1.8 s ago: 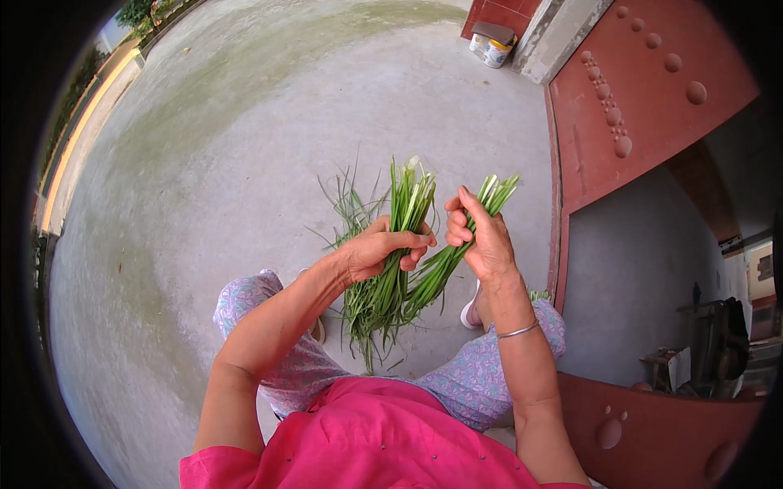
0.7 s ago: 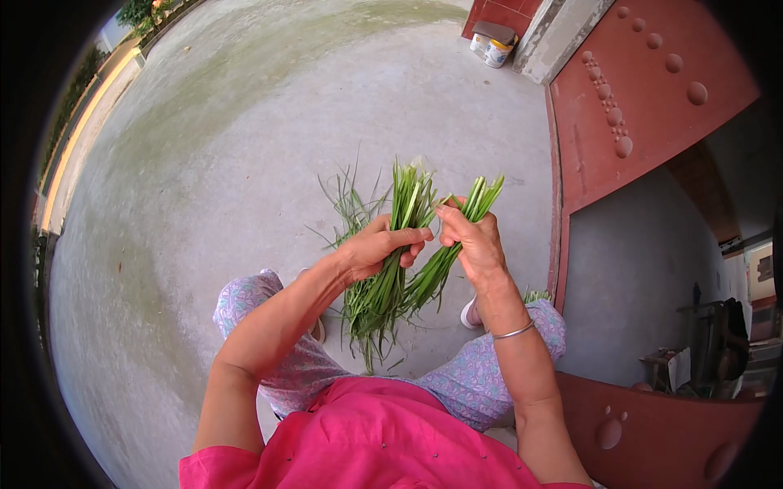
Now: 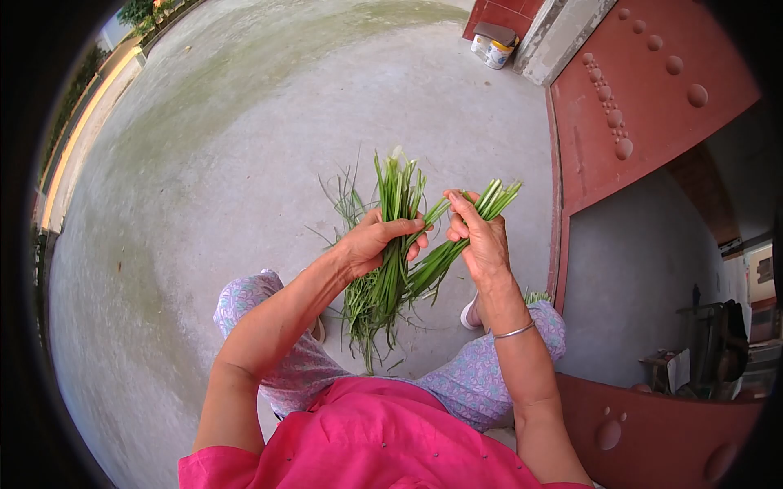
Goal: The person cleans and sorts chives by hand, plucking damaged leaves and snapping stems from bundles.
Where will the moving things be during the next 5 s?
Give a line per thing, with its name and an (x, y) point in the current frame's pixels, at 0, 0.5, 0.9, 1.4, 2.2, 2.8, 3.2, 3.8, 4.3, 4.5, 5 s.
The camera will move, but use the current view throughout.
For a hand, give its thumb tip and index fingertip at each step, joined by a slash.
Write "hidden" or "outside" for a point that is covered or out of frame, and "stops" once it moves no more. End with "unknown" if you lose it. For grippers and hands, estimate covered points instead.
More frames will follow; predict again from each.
bunch of green chives: (394, 242) (394, 240) (394, 241) (395, 242) (396, 243) (394, 243) (386, 233) (362, 213) (366, 218) (387, 232) (401, 244)
smaller bunch of green chives: (458, 241) (458, 241) (456, 241) (450, 243) (447, 239) (459, 225) (525, 211) (552, 218) (543, 232) (491, 238) (451, 241)
left hand: (421, 220)/(425, 225) (419, 217)/(421, 219) (421, 220)/(422, 221) (423, 223)/(426, 226) (423, 219)/(433, 231) (422, 227)/(432, 230) (413, 220)/(424, 221) (376, 176)/(386, 176) (390, 185)/(398, 188) (414, 207)/(419, 216) (434, 248)/(434, 253)
right hand: (455, 196)/(448, 195) (453, 196)/(446, 195) (446, 201)/(441, 198) (438, 205)/(432, 208) (439, 202)/(431, 211) (488, 182)/(472, 183) (602, 188)/(594, 184) (629, 210)/(627, 208) (595, 189)/(585, 186) (511, 186)/(502, 190) (431, 215)/(430, 214)

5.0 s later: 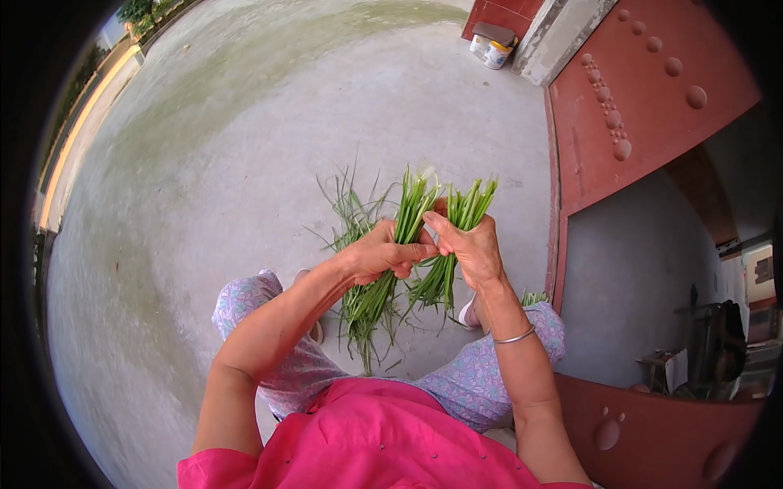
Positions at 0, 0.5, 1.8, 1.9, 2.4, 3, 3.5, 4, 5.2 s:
bunch of green chives: (400, 244) (404, 246) (401, 239) (402, 242) (407, 244) (411, 230) (404, 226) (416, 237) (354, 199)
smaller bunch of green chives: (451, 242) (453, 244) (445, 250) (444, 250) (436, 239) hidden hidden hidden hidden
left hand: (434, 248)/(433, 253) (434, 246)/(433, 252) (433, 241)/(434, 237) (434, 249)/(436, 240) (439, 262)/(442, 241) (427, 238)/(426, 225) (425, 230)/(423, 217) (436, 234)/(437, 230) (340, 140)/(345, 138)
right hand: (431, 216)/(430, 215) (438, 216)/(438, 223) (427, 218)/(426, 221) (424, 222)/(424, 222) (411, 226)/(410, 220) (409, 199)/(407, 209) (403, 197)/(396, 205) (411, 202)/(391, 202) (382, 246)/(374, 253)

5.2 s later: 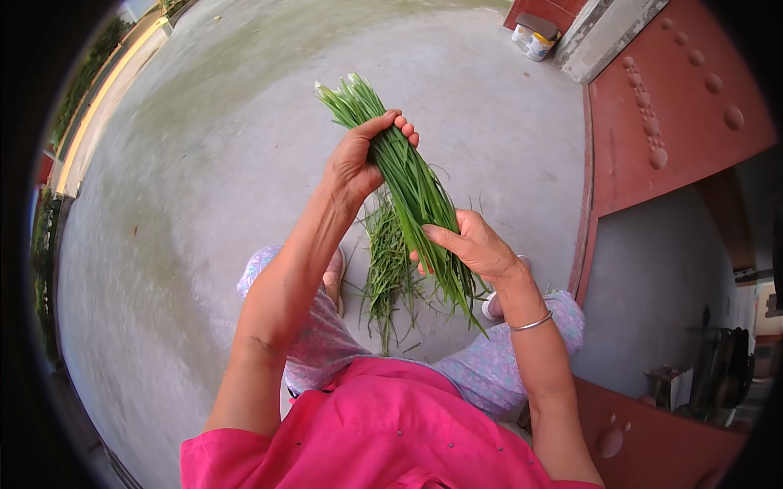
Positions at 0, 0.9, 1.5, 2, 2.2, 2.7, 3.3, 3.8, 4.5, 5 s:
bunch of green chives: (404, 175) (381, 146) (420, 167) (420, 170) (417, 167) (405, 166) (400, 164) (429, 186) (492, 201) (545, 226)
left hand: (392, 113)/(397, 112) (331, 93)/(334, 94) (387, 102)/(391, 104) (391, 105)/(396, 106) (390, 105)/(394, 104) (375, 102)/(377, 105) (355, 91)/(358, 95) (454, 155)/(454, 165) (502, 219)/(497, 167) (495, 227)/(493, 237)
right hand: (429, 226)/(418, 233) (573, 206)/(571, 200) (487, 217)/(491, 202) (483, 211)/(487, 204) (486, 206)/(491, 203) (534, 192)/(536, 193) (510, 202)/(508, 194) (504, 184)/(512, 167) (519, 150)/(498, 161) (616, 164)/(604, 167)

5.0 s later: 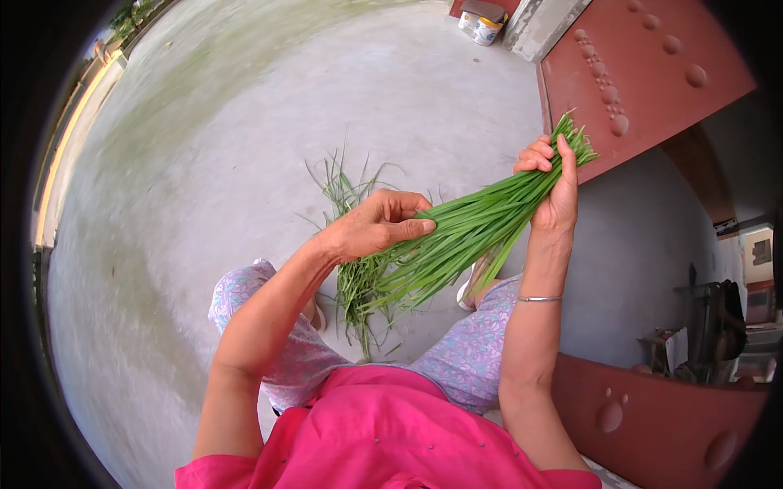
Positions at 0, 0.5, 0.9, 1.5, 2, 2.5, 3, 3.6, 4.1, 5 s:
bunch of green chives: (489, 214) (524, 223) (528, 222) (507, 222) (426, 224) (413, 222) (411, 219) (411, 234) (425, 237) (420, 236)
left hand: (434, 223)/(435, 233) (397, 207)/(399, 209) (380, 193)/(381, 198) (389, 180)/(393, 173) (435, 216)/(447, 214) (427, 232)/(437, 238) (429, 234)/(435, 235) (434, 245)/(434, 239) (416, 205)/(424, 206) (400, 195)/(397, 202)
right hand: (562, 136)/(549, 141) (607, 168)/(598, 174) (619, 176)/(614, 182) (558, 158)/(546, 164) (433, 173)/(416, 185) (452, 169)/(423, 181) (457, 169)/(426, 182) (416, 195)/(407, 208) (430, 186)/(423, 191) (404, 209)/(400, 200)

